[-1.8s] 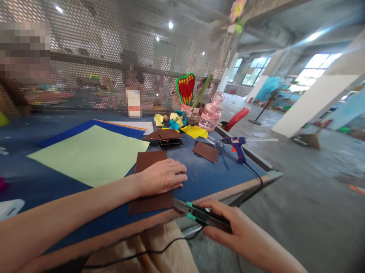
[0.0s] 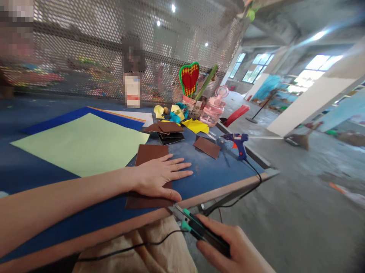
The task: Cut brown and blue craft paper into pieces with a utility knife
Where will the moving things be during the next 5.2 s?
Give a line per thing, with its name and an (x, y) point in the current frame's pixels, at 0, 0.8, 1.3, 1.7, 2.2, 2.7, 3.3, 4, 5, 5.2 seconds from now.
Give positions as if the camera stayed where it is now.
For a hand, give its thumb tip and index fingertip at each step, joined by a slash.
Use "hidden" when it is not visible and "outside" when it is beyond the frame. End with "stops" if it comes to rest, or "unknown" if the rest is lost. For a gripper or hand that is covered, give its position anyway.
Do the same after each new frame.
green and black utility knife: (201, 231) (196, 233) (200, 229) (197, 235) (194, 237) (190, 237) (188, 237) (184, 238) (179, 241) (178, 240)
right hand: (198, 241)/(186, 228) (192, 246)/(185, 241) (196, 241)/(183, 221) (192, 244)/(181, 231) (190, 249)/(178, 225) (188, 252)/(176, 234) (185, 252)/(171, 228) (181, 255)/(169, 232) (175, 256)/(164, 240) (175, 257)/(164, 238)

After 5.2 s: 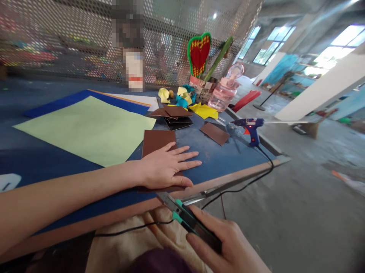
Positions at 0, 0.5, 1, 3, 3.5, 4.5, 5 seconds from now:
green and black utility knife: (193, 223) (190, 226) (186, 228) (252, 221) (220, 141) (224, 148) (224, 148)
small brown paper piece: hidden hidden hidden (171, 183) (171, 183) (184, 147) (165, 158)
right hand: (191, 237)/(178, 220) (186, 239)/(175, 225) (184, 242)/(173, 229) (248, 230)/(232, 201) (221, 146)/(218, 140) (184, 149)/(175, 141) (177, 149)/(165, 158)

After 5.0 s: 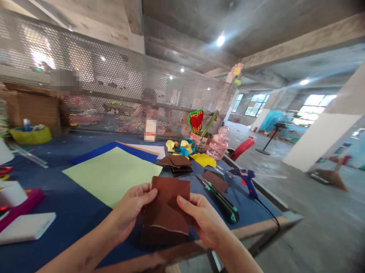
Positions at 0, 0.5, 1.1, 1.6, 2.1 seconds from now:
long brown paper strip: (164, 237) (164, 237) (164, 237) (159, 208) (167, 200)
small brown paper piece: (168, 205) (180, 147) (175, 161) stops
left hand: (167, 189)/(164, 193) (164, 195)/(160, 190) (157, 196)/(157, 190) (142, 188)/(142, 183) (146, 240)/(153, 221)
right hand: (176, 198)/(167, 205) (185, 146)/(184, 145) (175, 196)/(177, 193) (149, 254)/(157, 209) (166, 231)/(158, 213)

